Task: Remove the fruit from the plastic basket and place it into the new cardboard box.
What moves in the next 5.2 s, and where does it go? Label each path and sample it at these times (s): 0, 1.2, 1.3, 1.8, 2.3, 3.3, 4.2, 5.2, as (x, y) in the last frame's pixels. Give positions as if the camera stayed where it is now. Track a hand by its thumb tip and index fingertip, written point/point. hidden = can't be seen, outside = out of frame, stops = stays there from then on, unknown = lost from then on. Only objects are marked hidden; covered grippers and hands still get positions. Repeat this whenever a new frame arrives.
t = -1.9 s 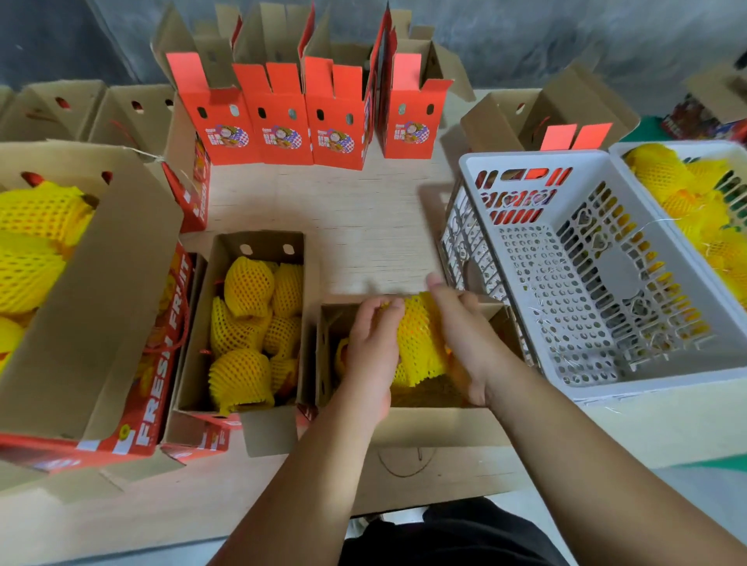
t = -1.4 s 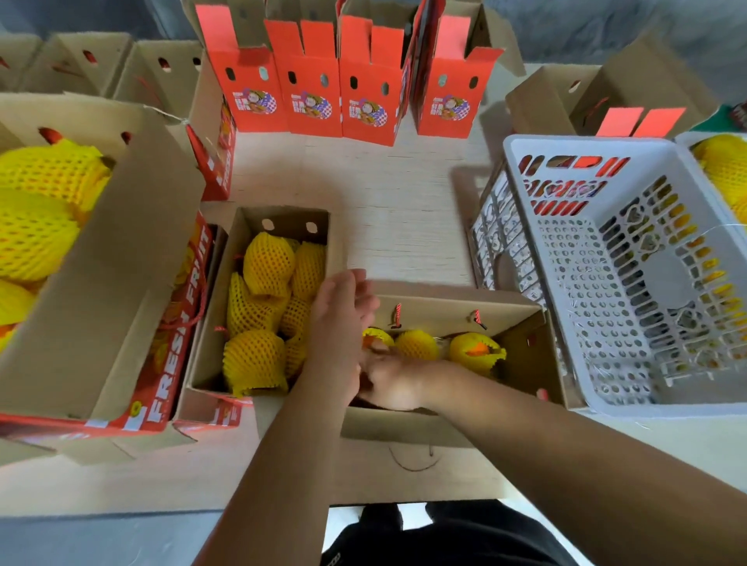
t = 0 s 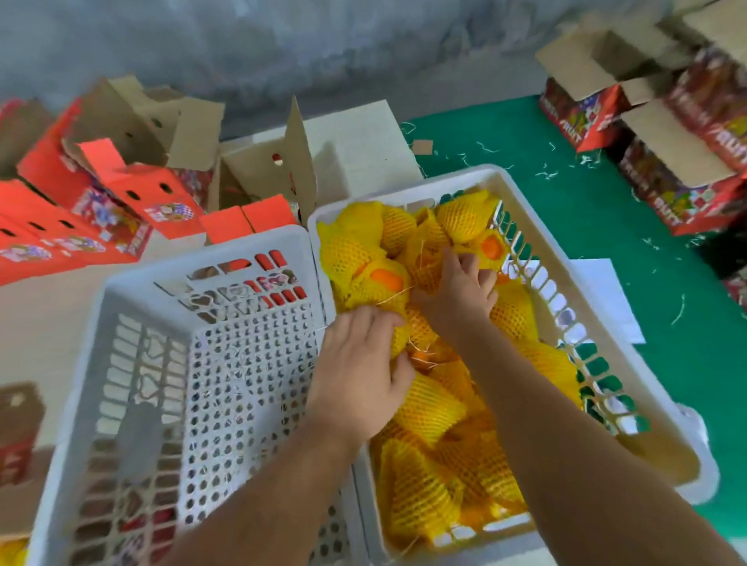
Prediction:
fruit in yellow foam net: (381, 292) (388, 320) (387, 321) (351, 348) outside outside hidden hidden
fruit in yellow foam net: (427, 257) (417, 269) (416, 268) (448, 335) outside outside hidden hidden
fruit in yellow foam net: hidden hidden hidden hidden hidden hidden (374, 350) (407, 342)
left hand: (403, 352)/(397, 323) (419, 349)/(364, 288) (416, 344)/(368, 286) (367, 351)/(351, 307) outside outside (398, 364)/(398, 356) (421, 371)/(377, 299)
right hand: (409, 288)/(445, 248) (372, 299)/(392, 260) (378, 289)/(400, 264) (443, 319)/(476, 271) outside/(19, 500) outside (402, 365)/(419, 319) (455, 266)/(474, 244)

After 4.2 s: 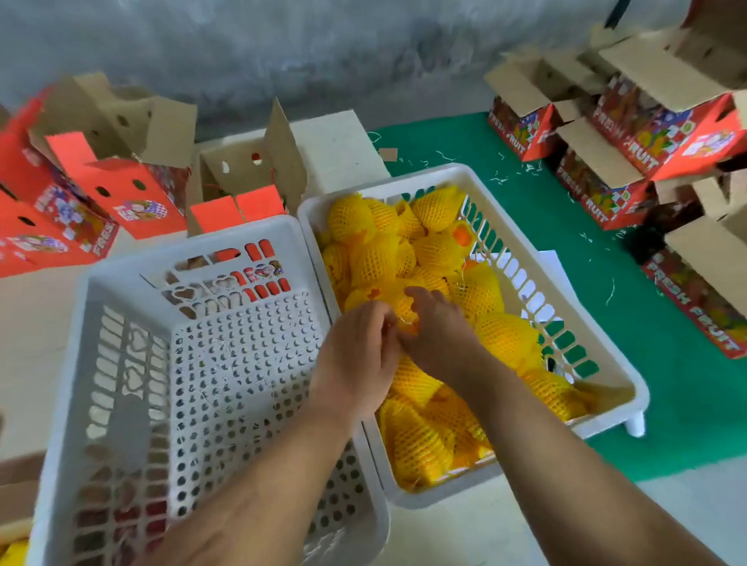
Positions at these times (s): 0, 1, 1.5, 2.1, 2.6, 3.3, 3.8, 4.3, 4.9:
fruit in yellow foam net: (383, 303) (412, 294) (400, 294) outside outside outside hidden hidden hidden
fruit in yellow foam net: (438, 251) (438, 249) (450, 260) (181, 422) outside hidden hidden hidden hidden
left hand: (395, 327)/(394, 321) (417, 331)/(376, 269) (407, 318)/(360, 268) (9, 542)/(16, 442) outside outside (400, 235)/(414, 223) (457, 208)/(462, 198) (396, 273)/(401, 280)
right hand: (395, 333)/(406, 294) (436, 246)/(450, 229) (431, 273)/(474, 235) (54, 495)/(137, 421) outside outside (394, 280)/(391, 203) (452, 239)/(453, 186) (420, 212)/(453, 211)

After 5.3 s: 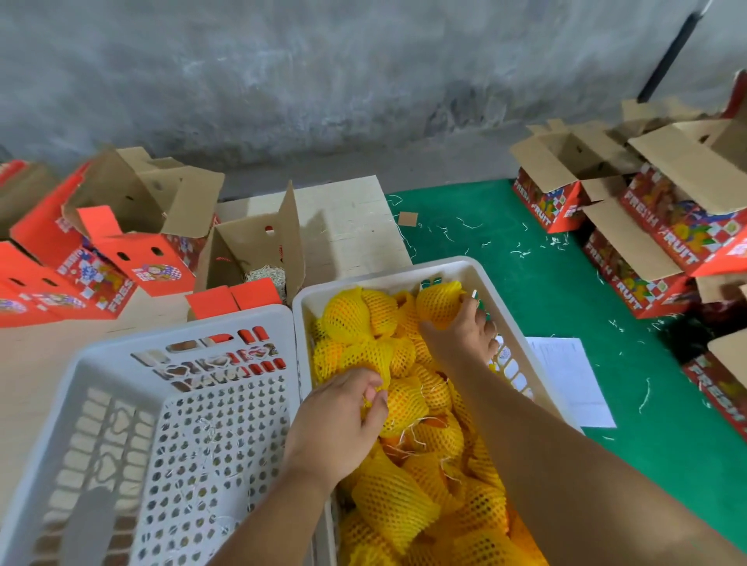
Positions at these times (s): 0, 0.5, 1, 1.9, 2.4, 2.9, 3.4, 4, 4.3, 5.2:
fruit in yellow foam net: (440, 303) (439, 328) (343, 259) (202, 406) (298, 361) (259, 440) outside outside outside outside
fruit in yellow foam net: hidden hidden hidden hidden (382, 362) (360, 429) outside outside outside outside
left hand: (384, 391)/(383, 380) (401, 384)/(361, 324) (273, 226)/(292, 177) (209, 374)/(208, 358) (340, 340)/(279, 321) (280, 404)/(295, 374) outside outside outside outside
right hand: (423, 320)/(467, 298) (411, 316)/(462, 297) (317, 255)/(350, 203) (340, 399)/(346, 343) (351, 393)/(381, 343) (340, 424)/(359, 386) outside outside outside outside

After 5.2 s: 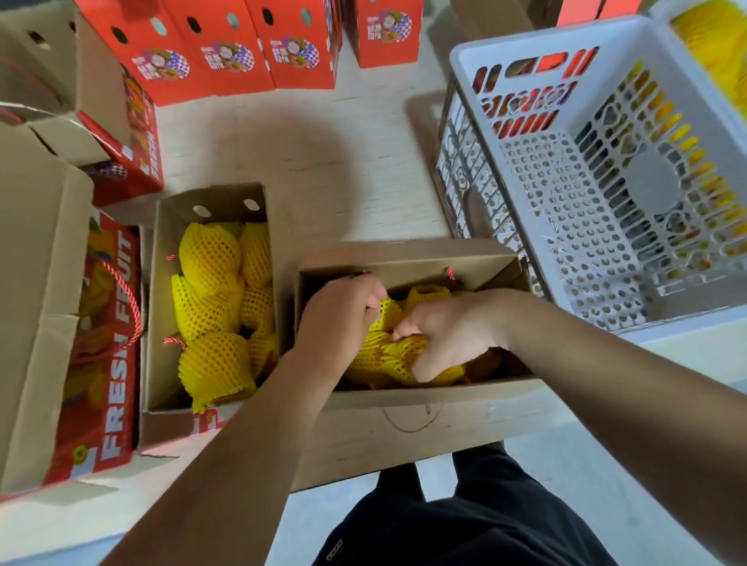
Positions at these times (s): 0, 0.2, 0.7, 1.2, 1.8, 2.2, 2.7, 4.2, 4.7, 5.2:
fruit in yellow foam net: (416, 359) (430, 358) (403, 355) (431, 351) (431, 351) hidden hidden hidden hidden hidden
fruit in yellow foam net: hidden hidden hidden hidden hidden hidden outside (450, 316) (464, 328) (375, 327)
fruit in yellow foam net: hidden hidden hidden hidden hidden hidden outside (542, 280) (489, 296) (435, 334)
left hand: (373, 308)/(383, 296) (393, 328)/(400, 316) (378, 355)/(366, 323) (376, 311)/(382, 317) (683, 244)/(685, 246) outside outside (483, 335)/(451, 291) (474, 347)/(455, 304) (376, 353)/(372, 319)
right hand: (419, 372)/(393, 341) (439, 370)/(395, 342) (412, 371)/(408, 339) (452, 314)/(422, 306) (676, 254)/(653, 227) outside outside (490, 317)/(475, 246) (486, 318)/(486, 260) (424, 353)/(430, 289)

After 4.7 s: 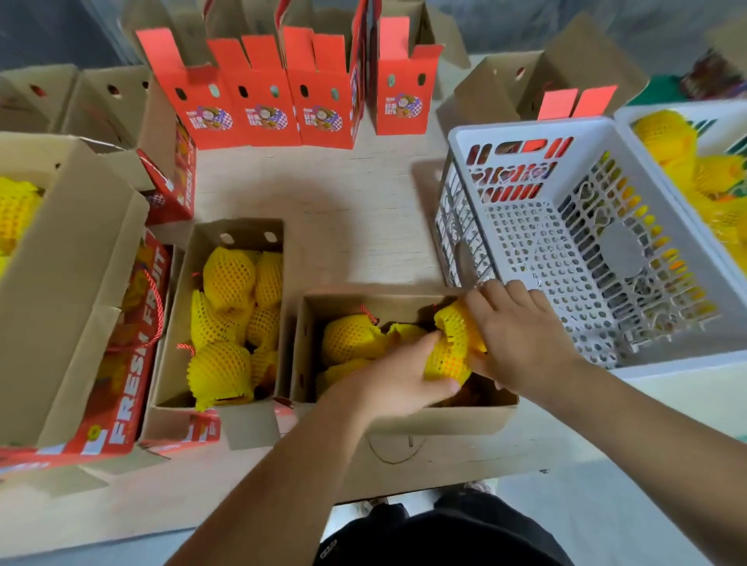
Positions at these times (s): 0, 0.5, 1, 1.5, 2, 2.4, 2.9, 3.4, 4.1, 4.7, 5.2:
fruit in yellow foam net: (445, 359) (366, 354) (369, 354) (376, 338) (376, 325) (365, 310) (365, 317) (375, 321) (458, 375) (493, 382) hidden
fruit in yellow foam net: (462, 326) (412, 348) (441, 332) (458, 348) (471, 345) (471, 345) (471, 345) hidden hidden hidden hidden
left hand: (452, 376)/(439, 338) (364, 377)/(364, 345) (371, 371)/(371, 347) (397, 360)/(363, 327) (398, 337)/(368, 302) (391, 320)/(361, 291) (392, 329)/(361, 295) (403, 346)/(364, 294) (475, 395)/(461, 339) (539, 297)/(532, 299) outside
right hand: (464, 350)/(466, 299) (406, 374)/(416, 319) (430, 353)/(457, 307) (421, 384)/(396, 366) (426, 388)/(425, 367) (384, 391)/(387, 332) (424, 352)/(394, 325) (415, 329)/(395, 314) (479, 359)/(452, 314) (620, 299)/(609, 266) outside

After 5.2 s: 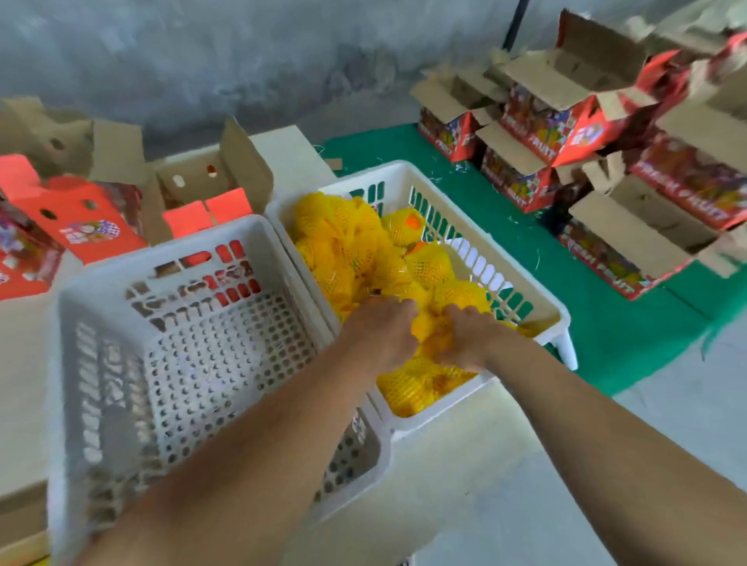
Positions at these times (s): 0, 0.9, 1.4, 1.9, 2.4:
fruit in yellow foam net: hidden (418, 323) (404, 297) (311, 342) outside
fruit in yellow foam net: (459, 300) (473, 291) (457, 299) (447, 355) outside
fruit in yellow foam net: hidden (454, 334) (430, 324) (384, 307) outside
left hand: (408, 333)/(412, 314) (440, 338)/(401, 299) (427, 310)/(372, 272) (324, 322)/(305, 305) outside
right hand: (436, 359)/(447, 316) (470, 247)/(448, 275) (450, 346)/(436, 319) (386, 338)/(375, 312) outside

